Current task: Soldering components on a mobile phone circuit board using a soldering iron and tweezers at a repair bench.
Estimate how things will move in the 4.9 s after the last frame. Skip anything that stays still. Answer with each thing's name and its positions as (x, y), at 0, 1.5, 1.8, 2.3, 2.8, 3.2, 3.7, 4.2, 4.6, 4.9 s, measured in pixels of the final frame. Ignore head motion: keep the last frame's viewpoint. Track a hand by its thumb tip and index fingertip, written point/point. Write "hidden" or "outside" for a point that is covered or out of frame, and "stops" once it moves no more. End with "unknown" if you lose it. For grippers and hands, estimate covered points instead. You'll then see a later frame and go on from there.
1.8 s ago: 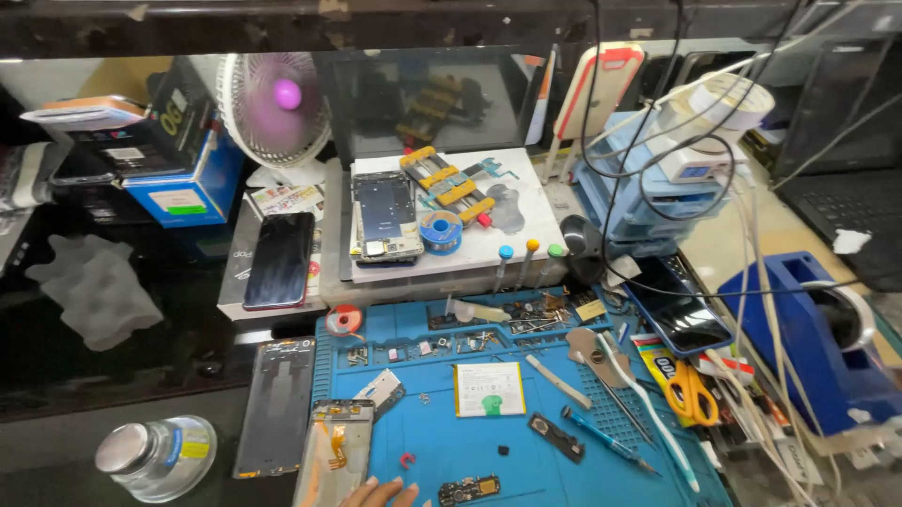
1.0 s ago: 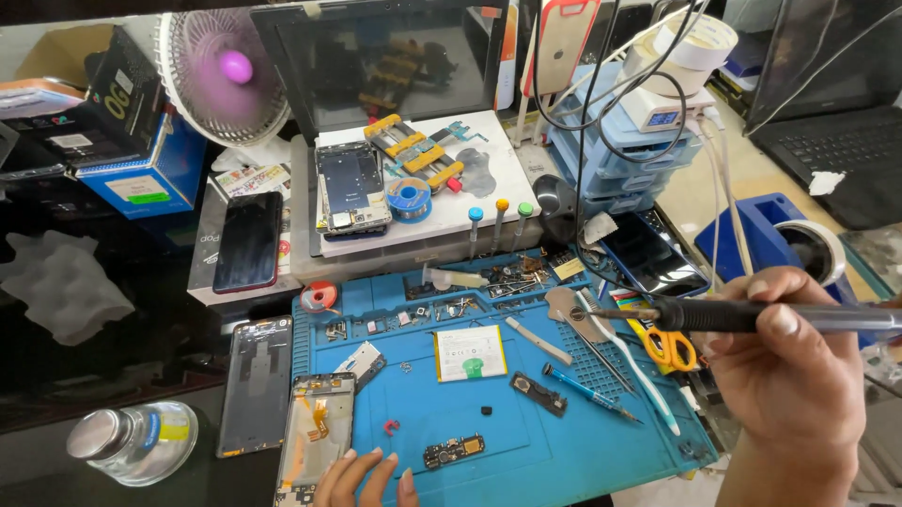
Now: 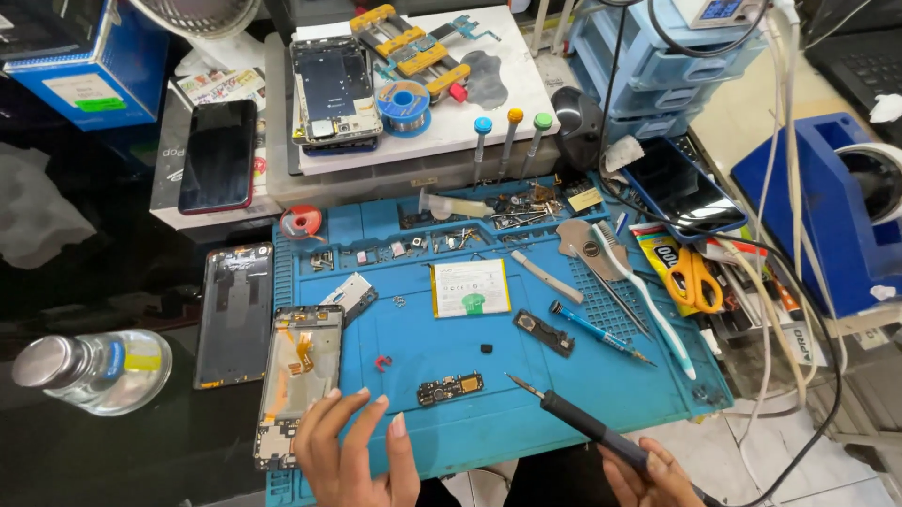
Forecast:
black soldering iron: (599, 434) (589, 399) stops
flux syringe: (457, 207) (457, 207) (457, 207) (464, 208) (440, 191) (441, 379) (514, 412) stops
metal tweezers: (615, 296) (615, 296) (615, 296) (594, 280) (622, 284) (553, 441) (591, 440) (590, 428) (598, 432) (602, 434)
left hand: (396, 416)/(385, 402) (406, 405)/(398, 390) (425, 259)/(431, 240) (429, 217)/(439, 205) (423, 222)/(430, 210) (456, 387)/(456, 366) (526, 416)/(531, 409) (527, 404)/(530, 404) (536, 408)/(533, 404) (543, 412)/(536, 404)

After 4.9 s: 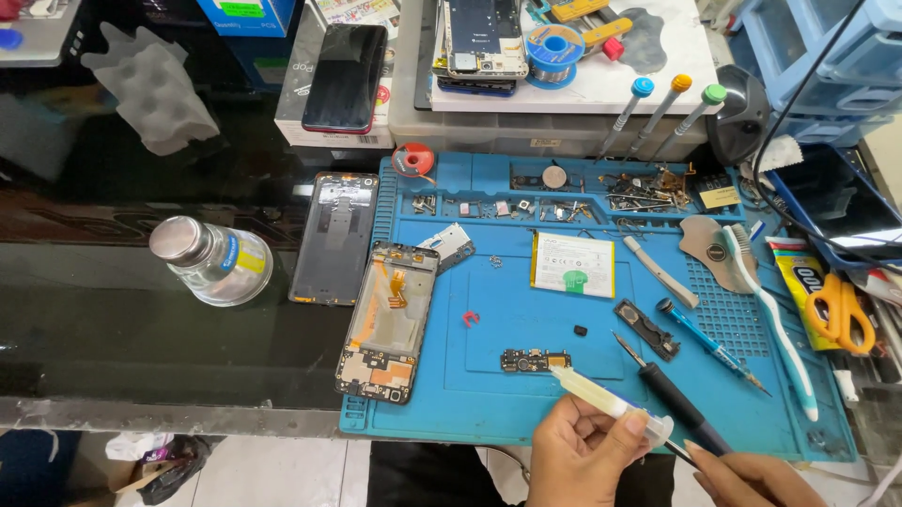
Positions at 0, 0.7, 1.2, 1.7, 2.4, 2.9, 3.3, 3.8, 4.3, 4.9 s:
flux syringe: (606, 401) (594, 403) (544, 405) (545, 407) (547, 410) (490, 390) (492, 395) stops
metal tweezers: (678, 451) (669, 459) (752, 427) (717, 395) (708, 393) (644, 407) (623, 393) (627, 395) (628, 393) (619, 392)
left hand: (642, 410)/(627, 400) (623, 413)/(605, 404) (548, 422)/(536, 391) (546, 423)/(535, 392) (546, 423)/(538, 392) (503, 408)/(486, 380) (507, 413)/(489, 388) (509, 410)/(495, 386) stops
right hand: (704, 503)/(683, 447) (692, 494)/(671, 444) (727, 432)/(748, 415) (676, 392)/(702, 378) (668, 384)/(691, 376) (599, 383)/(622, 392) (581, 378)/(603, 386) stops

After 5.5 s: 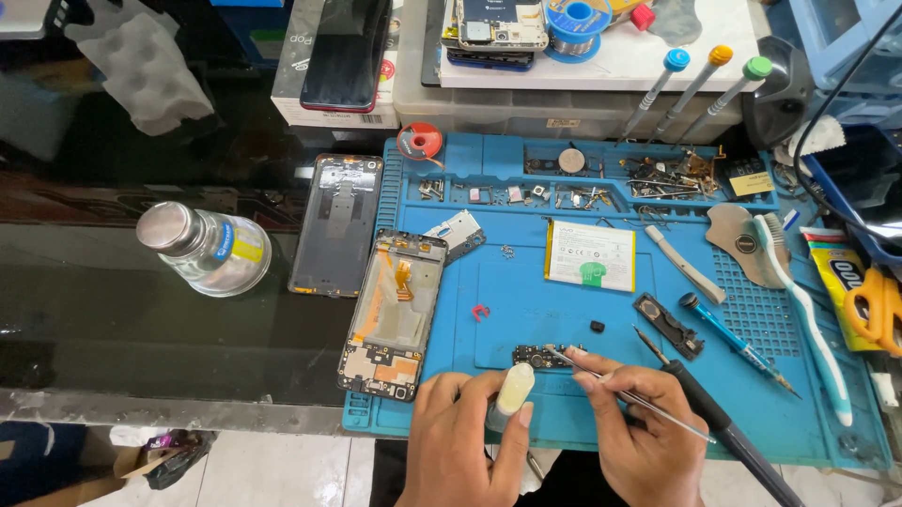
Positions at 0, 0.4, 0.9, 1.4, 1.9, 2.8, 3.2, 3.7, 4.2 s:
metal tweezers: (630, 396) (634, 398) (632, 394) (642, 398) (635, 394) (640, 398) (643, 395) (641, 395) (654, 396)
right hand: (586, 381)/(606, 385) (591, 383)/(608, 388) (587, 378)/(606, 382) (595, 380)/(611, 386) (589, 379)/(610, 385) (598, 381)/(616, 388) (597, 379)/(616, 384) (594, 380)/(614, 385) (607, 374)/(629, 385)

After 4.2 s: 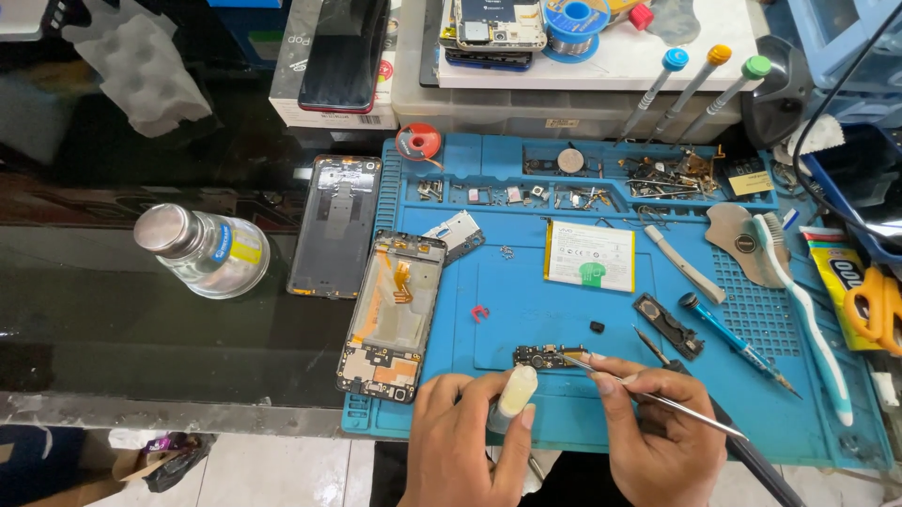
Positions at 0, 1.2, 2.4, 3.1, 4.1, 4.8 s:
flux syringe: (514, 394) (454, 350) (426, 407) (562, 441) stops
metal tweezers: (654, 397) (878, 292) (716, 437) (619, 424) (626, 421) (626, 420)
left hand: (528, 409)/(514, 377) (453, 364)/(438, 334) (432, 414)/(424, 388) (546, 450)/(525, 435) stops
right hand: (606, 375)/(628, 386) (836, 338)/(854, 299) (670, 420)/(696, 412) (585, 412)/(597, 418) (595, 396)/(605, 410) (598, 401)/(608, 408)

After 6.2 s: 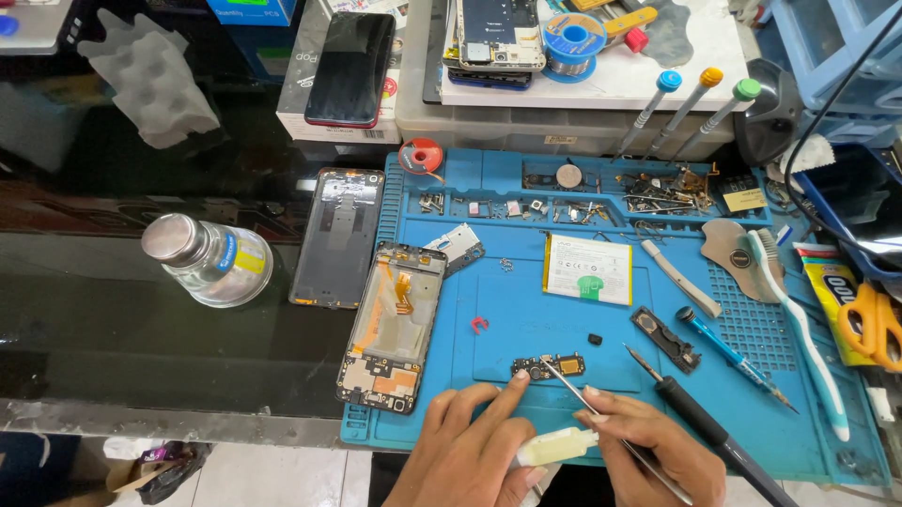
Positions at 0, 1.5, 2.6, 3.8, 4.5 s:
black soldering iron: (706, 427) (706, 427) (706, 427) (744, 455) (886, 489)
flux syringe: (555, 448) (426, 424) (248, 349) (241, 356) (241, 356)
metal tweezers: (616, 430) (733, 434) (761, 364) (795, 392) (795, 392)
left hand: (539, 461)/(520, 447) (418, 441)/(423, 403) (262, 364)/(224, 341) (788, 475)/(748, 476) (834, 432)/(810, 440)
right hand: (593, 421)/(585, 420) (726, 432)/(772, 373) (772, 432)/(773, 388) (775, 498)/(792, 479) (841, 477)/(800, 405)

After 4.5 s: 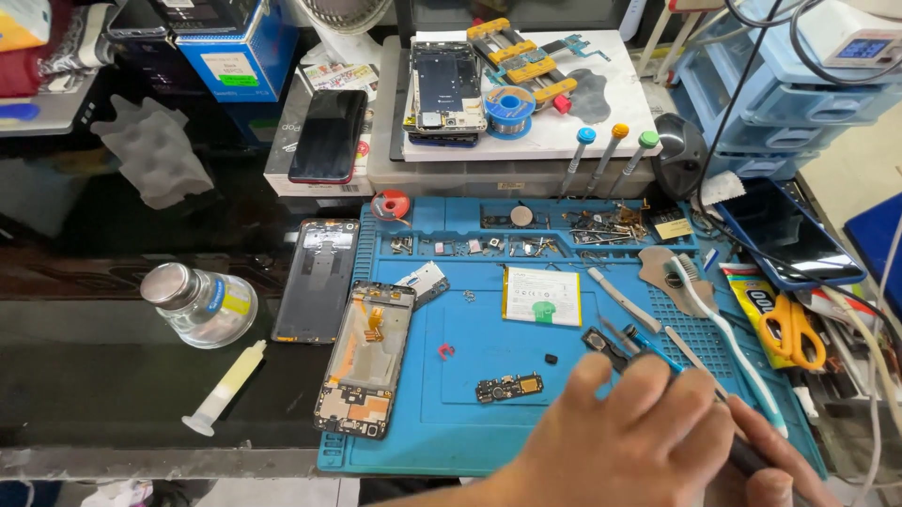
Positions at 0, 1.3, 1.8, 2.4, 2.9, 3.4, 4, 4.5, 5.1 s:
black soldering iron: (726, 437) (721, 363) (634, 375) (568, 390) (597, 396) (620, 417) (585, 385) (581, 390) (604, 400)
blue solder wire spool: (509, 113) (524, 338) (498, 410) (484, 497) (469, 473) (468, 449) (497, 483) (487, 487) (453, 451)
left hand: (709, 405)/(692, 414) (576, 354)/(520, 299) (559, 421)/(514, 363) (493, 464)/(488, 461) (498, 448)/(493, 438) (515, 443)/(486, 408) (539, 500)/(550, 452) (530, 492)/(537, 460) (479, 415)/(482, 415)
right hand: (765, 467)/(733, 407) (713, 433)/(724, 401) (583, 410)/(623, 409) (536, 447)/(557, 443) (576, 440)/(589, 427) (636, 477)/(644, 435) (567, 451)/(577, 430) (571, 454)/(572, 446) (631, 428)/(596, 398)

